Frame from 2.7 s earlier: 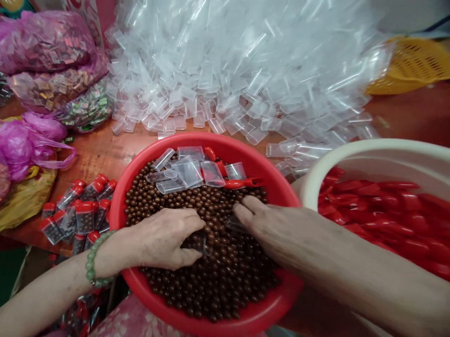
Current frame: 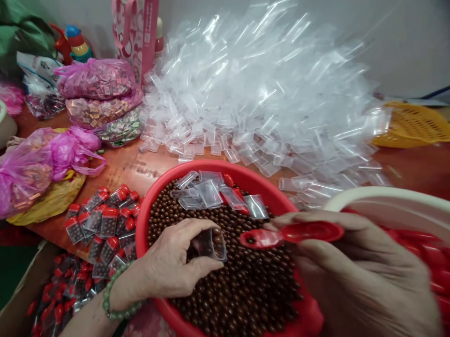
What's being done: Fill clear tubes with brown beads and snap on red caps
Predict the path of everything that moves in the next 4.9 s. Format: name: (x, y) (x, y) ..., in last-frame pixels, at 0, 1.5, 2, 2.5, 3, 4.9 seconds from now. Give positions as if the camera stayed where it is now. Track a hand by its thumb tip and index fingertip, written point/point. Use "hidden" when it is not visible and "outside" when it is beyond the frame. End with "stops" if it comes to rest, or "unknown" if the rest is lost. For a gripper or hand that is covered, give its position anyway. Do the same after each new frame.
clear plastic tube: (210, 244) (213, 250) (215, 252) (216, 257) (216, 255) hidden
red hinged cap: (292, 234) (231, 244) (234, 243) (237, 250) (223, 242) hidden
left hand: (220, 262)/(223, 231) (223, 264)/(237, 243) (225, 266)/(237, 247) (225, 273)/(248, 258) (221, 264)/(243, 267) unknown
right hand: (282, 234)/(284, 223) (242, 248)/(223, 231) (249, 249)/(226, 234) (249, 258)/(234, 237) (232, 251)/(221, 227) (253, 204)/(258, 203)

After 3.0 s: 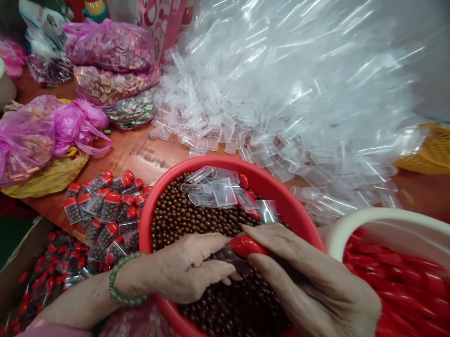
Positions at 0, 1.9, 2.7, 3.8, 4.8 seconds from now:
clear plastic tube: hidden (215, 254) hidden (210, 252) (201, 237)
clear plastic tube: (267, 212) (266, 206) (239, 256) stops
right hand: (249, 255)/(252, 231) (266, 207)/(270, 207) (242, 264)/(230, 246) (239, 264)/(241, 273) (246, 237)/(249, 234)

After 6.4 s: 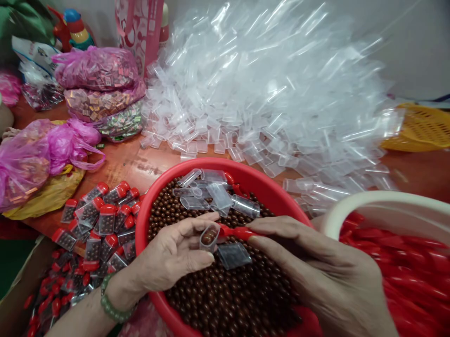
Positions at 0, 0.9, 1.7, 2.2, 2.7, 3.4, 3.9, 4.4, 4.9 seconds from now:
clear plastic tube: (208, 237) (209, 252) (211, 259) (205, 251) (208, 254) (201, 243) (193, 237) (195, 242) (185, 241)
red hinged cap: (238, 232) (251, 233) (243, 262) (230, 243) (242, 243) (225, 238) (223, 230) (211, 233) (181, 234)
left hand: (221, 260)/(223, 226) (210, 259)/(229, 233) (225, 278)/(235, 266) (221, 279)/(230, 253) (216, 258)/(228, 248) (218, 259)/(227, 244) (207, 254)/(216, 244) (207, 255)/(219, 248) (211, 252)/(218, 254)
right hand: (252, 239)/(248, 231) (242, 231)/(244, 219) (234, 255)/(230, 254) (230, 236)/(227, 230) (242, 236)/(242, 224) (231, 238)/(228, 227) (228, 234)/(228, 217) (224, 237)/(221, 223) (201, 239)/(190, 232)

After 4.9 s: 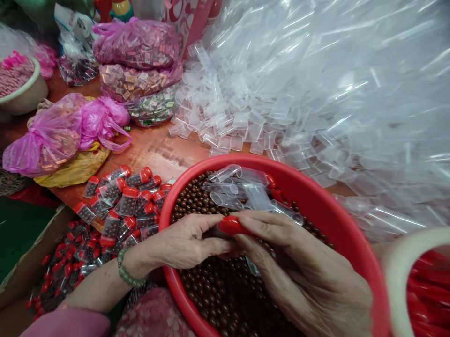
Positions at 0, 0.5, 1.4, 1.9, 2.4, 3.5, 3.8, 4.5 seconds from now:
clear plastic tube: (219, 235) (222, 234) (205, 257) hidden hidden hidden hidden hidden
red hinged cap: (232, 226) (229, 224) (206, 237) hidden hidden hidden hidden hidden
clear plastic tube: (253, 266) (253, 266) (253, 266) (253, 266) (271, 261) (229, 236) (221, 228) (234, 240)
clear plastic tube: (288, 214) (288, 214) (288, 214) (289, 209) (270, 213) (289, 230) (261, 245) (253, 276)
red hinged cap: (271, 182) (271, 182) (271, 182) (271, 182) (273, 183) (293, 201) stops
left hand: (257, 253)/(258, 256) (240, 245)/(231, 248) (203, 216)/(217, 226) unknown
right hand: (239, 237)/(234, 227) (225, 244)/(226, 221) (203, 258)/(207, 230) (293, 214)/(286, 199) (276, 194)/(273, 197) (272, 231)/(282, 237) (251, 244)/(266, 255) (252, 247)/(246, 256)

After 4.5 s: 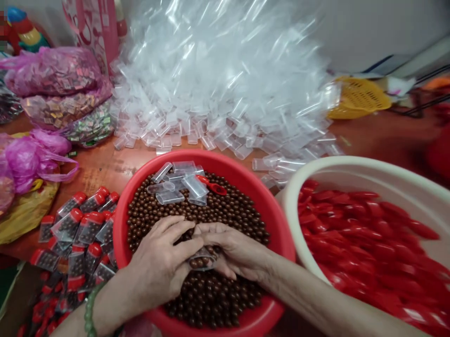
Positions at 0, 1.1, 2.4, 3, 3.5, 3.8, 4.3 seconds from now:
clear plastic tube: (184, 234) (161, 236) stops
clear plastic tube: (204, 259) (191, 245) (195, 258) (196, 255) (193, 253) (191, 256) (185, 258)
red hinged cap: (212, 185) (232, 212) (206, 256) (210, 260) (205, 254) (189, 254) (185, 247)
left hand: (186, 255)/(208, 243) (195, 254)/(205, 245) (202, 263)/(207, 265) (197, 264)/(205, 262) (196, 262)/(202, 260) (197, 269)/(198, 265) (199, 270)/(197, 267)
right hand: (190, 236)/(196, 244) (225, 212)/(227, 185) (215, 261)/(203, 255) (225, 265)/(207, 259) (215, 261)/(204, 253) (197, 260)/(187, 255) (180, 265)/(180, 234)

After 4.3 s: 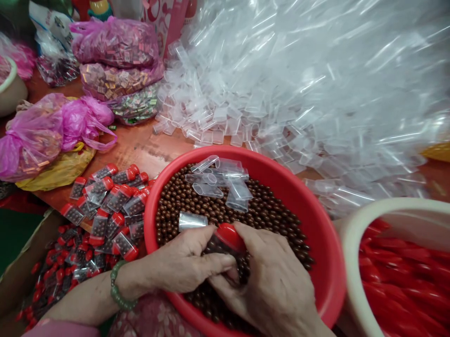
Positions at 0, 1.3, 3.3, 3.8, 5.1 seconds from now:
handful of red caps: hidden hidden (426, 228) (241, 218) (249, 275)
left hand: (241, 264)/(236, 261) (347, 326)/(369, 268) (432, 279)/outside (330, 271)/(317, 202) (306, 248)/(308, 204)
right hand: (215, 254)/(227, 222) outside outside/(425, 238) (284, 249)/(271, 189) (286, 237)/(263, 201)

